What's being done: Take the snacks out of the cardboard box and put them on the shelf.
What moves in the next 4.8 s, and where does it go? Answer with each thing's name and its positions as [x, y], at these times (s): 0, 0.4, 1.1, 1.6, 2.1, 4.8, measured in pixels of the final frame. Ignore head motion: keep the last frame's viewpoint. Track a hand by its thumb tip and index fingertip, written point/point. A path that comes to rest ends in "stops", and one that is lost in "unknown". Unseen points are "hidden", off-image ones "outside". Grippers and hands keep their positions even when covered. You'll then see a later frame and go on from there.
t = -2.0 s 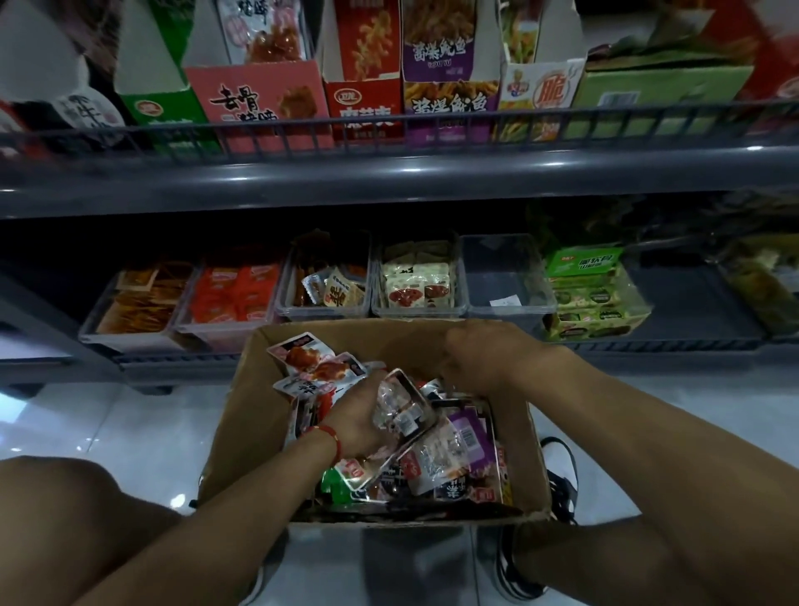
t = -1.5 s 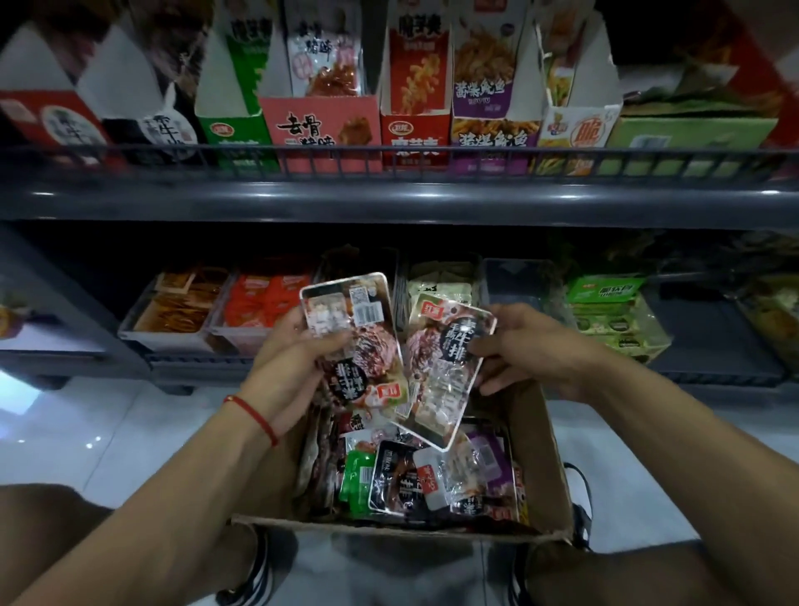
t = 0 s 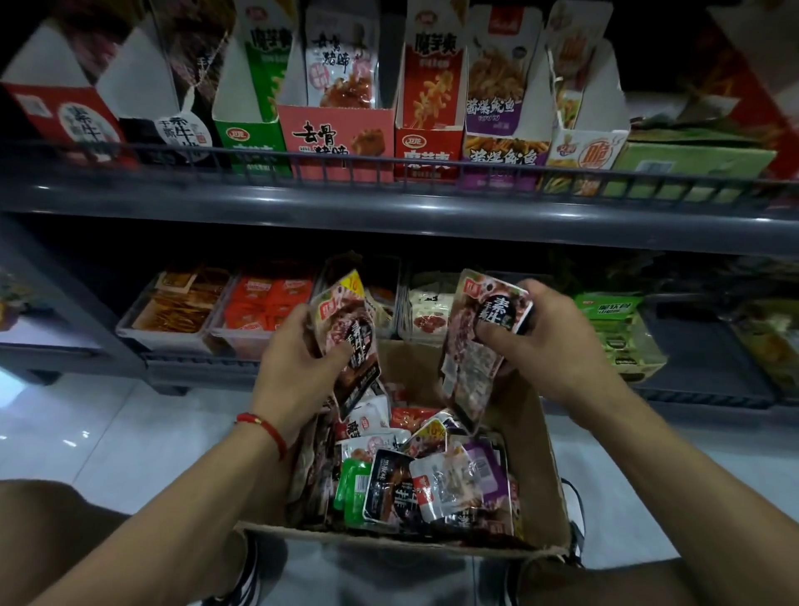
black vegetarian steak packet: [347, 340] [407, 376] [393, 323] [229, 136] outside [185, 45]
black vegetarian steak packet: [481, 346] [369, 359] [368, 288] hidden hidden hidden
left hand: [356, 342]/[349, 313] [405, 390]/[393, 330] [378, 377]/[385, 292] [240, 217]/[219, 133] [44, 137]/[42, 136] [332, 440]/[346, 413]
right hand: [477, 331]/[494, 317] [446, 319]/[419, 323] [407, 278]/[418, 264] [253, 136]/[246, 95] outside [430, 405]/[427, 395]

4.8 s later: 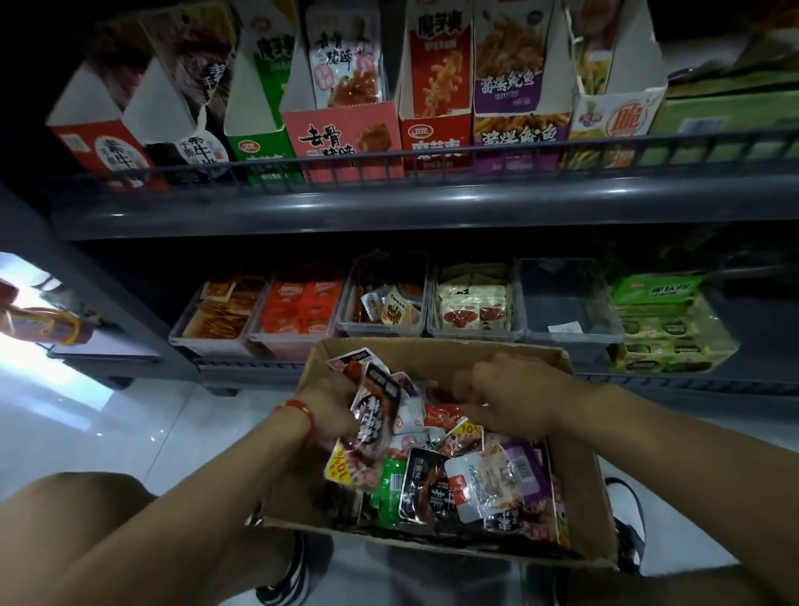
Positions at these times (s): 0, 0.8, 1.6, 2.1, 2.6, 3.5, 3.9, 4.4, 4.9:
black vegetarian steak packet: [365, 425] [461, 383] [327, 227] outside [195, 76] stops
white and pink pork trotter packet: [381, 385] [391, 351] [215, 238] [85, 221] [80, 205] [137, 170] [252, 34] [317, 65] [319, 69]
left hand: [361, 441]/[374, 413] [414, 367]/[416, 332] [270, 253]/[241, 207] [100, 186]/[101, 182] [93, 172]/[102, 171] [172, 182]/[169, 164] [215, 174]/[224, 170] [224, 193]/[223, 184] [219, 198]/[221, 189]
right hand: [456, 405]/[454, 394] [445, 378]/[446, 326] [360, 204]/[355, 184] outside [182, 36]/[197, 6] [144, 146]/[165, 87] outside [319, 27]/[326, 19] [339, 81]/[323, 13]

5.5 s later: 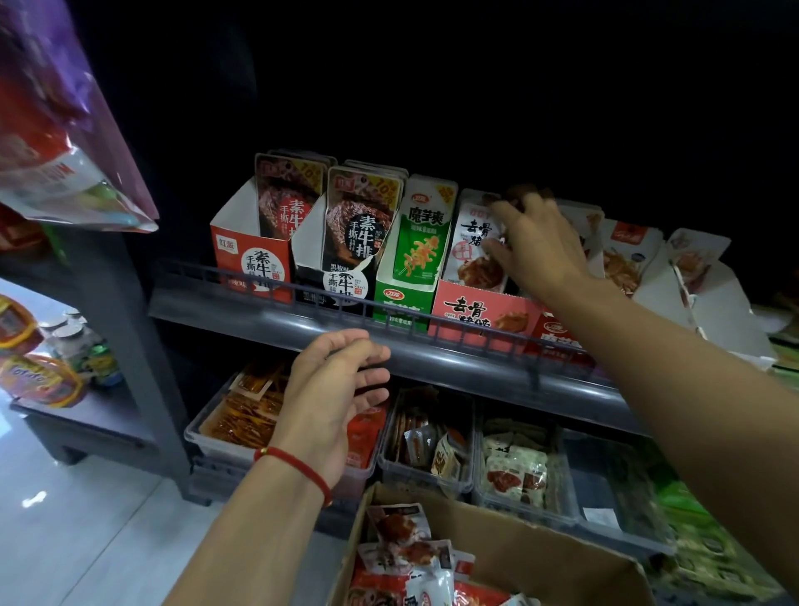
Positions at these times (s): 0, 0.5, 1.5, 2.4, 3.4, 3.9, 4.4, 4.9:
purple and white squid packet: hidden hidden hidden hidden outside outside outside [632, 529]
black vegetarian steak packet: hidden hidden hidden hidden hidden hidden outside [516, 547]
left hand: [377, 347]/[372, 332] [373, 344]/[372, 331] [399, 358]/[396, 342] [393, 356]/[390, 341] outside outside outside [500, 525]/[485, 494]
right hand: [488, 242]/[498, 204] [487, 234]/[497, 208] [513, 229]/[507, 216] [472, 250]/[505, 215] outside outside outside/[551, 562] [612, 540]/[625, 526]

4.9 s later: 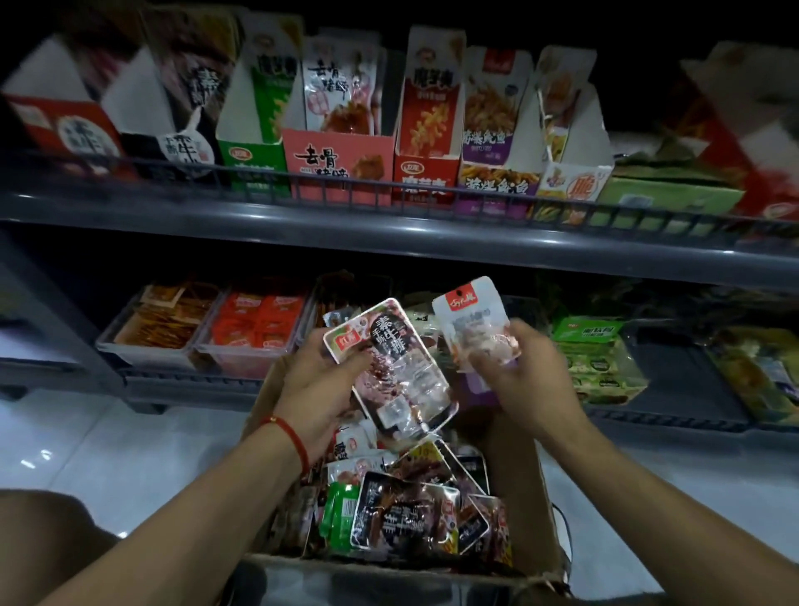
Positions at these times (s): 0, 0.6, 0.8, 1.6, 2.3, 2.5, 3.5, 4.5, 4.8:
purple and white squid packet: [479, 337] [405, 333] [418, 343] [525, 31] [498, 88] [495, 104] [491, 109] stops
black vegetarian steak packet: [390, 372] [373, 323] [372, 314] [323, 272] [337, 275] [337, 276] [336, 256] outside outside
left hand: [373, 357]/[362, 336] [406, 321]/[405, 302] [406, 310]/[402, 288] [306, 227]/[315, 222] [322, 233]/[335, 232] [324, 231]/[334, 229] [329, 242]/[329, 215] outside/[40, 137] [15, 160]/[41, 148]
right hand: [470, 353]/[483, 341] [393, 362]/[395, 316] [427, 308]/[449, 260] outside [531, 41]/[528, 25] [519, 59]/[519, 51] [446, 51]/[432, 38] outside outside

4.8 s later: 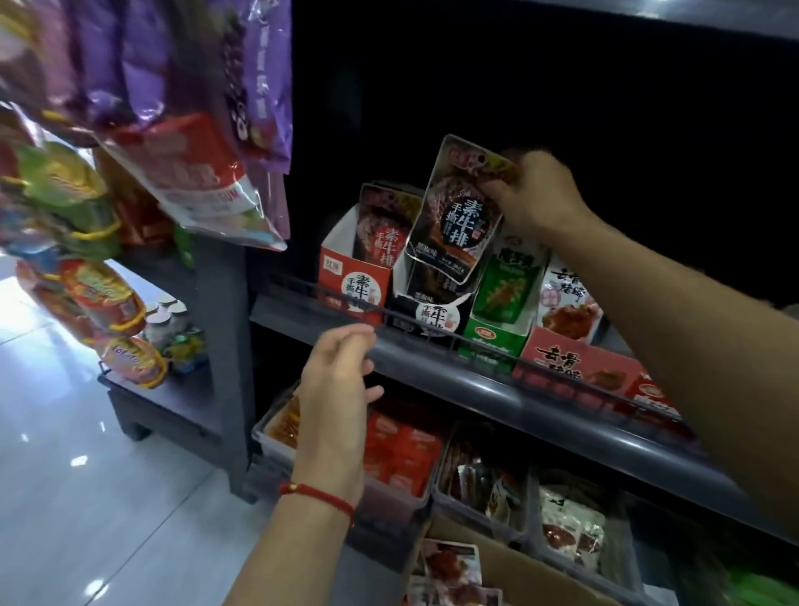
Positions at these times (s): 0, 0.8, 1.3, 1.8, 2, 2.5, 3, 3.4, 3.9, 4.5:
black vegetarian steak packet: [459, 209] [449, 258] [459, 256] stops
black vegetarian steak packet: outside outside outside outside outside outside outside outside [591, 546] [576, 499]
black vegetarian steak packet: outside outside outside outside outside outside outside outside [589, 537] [563, 484]
left hand: [362, 331]/[380, 324] [384, 341]/[391, 335] [456, 410]/[460, 401] outside outside outside outside [540, 601]/[531, 581] [613, 598]/[591, 555] [555, 556]/[572, 461]
right hand: [485, 175]/[497, 160] [467, 234]/[495, 216] [531, 327]/[522, 305] outside outside outside outside outside [610, 591]/[625, 563] [634, 501]/[624, 459]

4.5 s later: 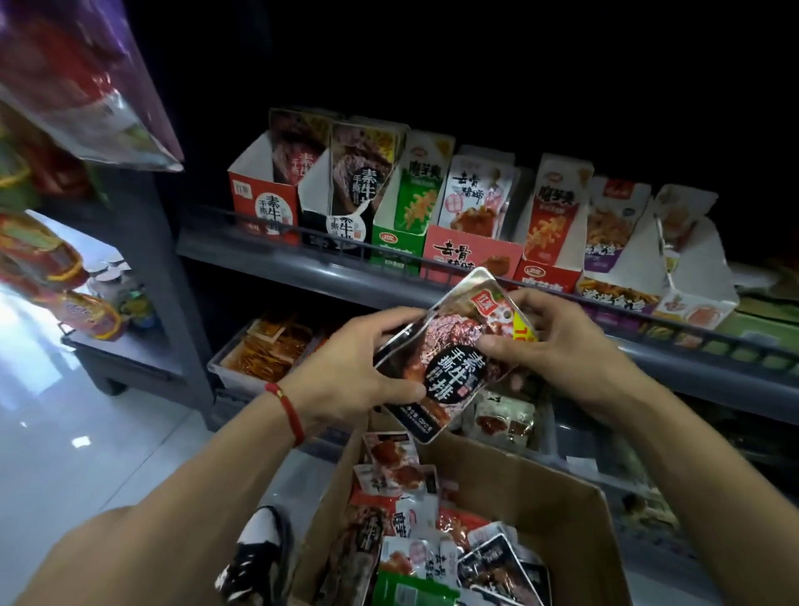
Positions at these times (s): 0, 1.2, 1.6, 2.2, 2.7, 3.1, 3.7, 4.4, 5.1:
black vegetarian steak packet: [431, 344] [335, 113] hidden hidden hidden hidden hidden hidden hidden
black vegetarian steak packet: [454, 355] [365, 130] [367, 122] [366, 182] [358, 182] [352, 176] stops
green and white konjac packet: [418, 592] [418, 592] [418, 592] [418, 592] [418, 592] [418, 592] [418, 592] [435, 598] [476, 490]
white and pink pork trotter packet: [418, 558] [418, 558] [418, 558] [418, 558] [418, 558] [418, 558] [418, 558] [407, 554] [424, 524]
left hand: [425, 396]/[442, 324] [275, 226]/[269, 222] [269, 228]/[270, 225] [284, 238]/[279, 229] [289, 245]/[286, 235] [332, 279]/[338, 268] [408, 554]/[403, 545] [402, 579]/[415, 524] [442, 502]/[445, 452]
right hand: [483, 343]/[487, 319] [360, 97]/[371, 86] [350, 100]/[374, 88] [359, 164]/[367, 124] [358, 163]/[368, 116] [359, 149]/[369, 114] [481, 545]/[487, 530] [447, 597]/[429, 540] [497, 488]/[497, 456]

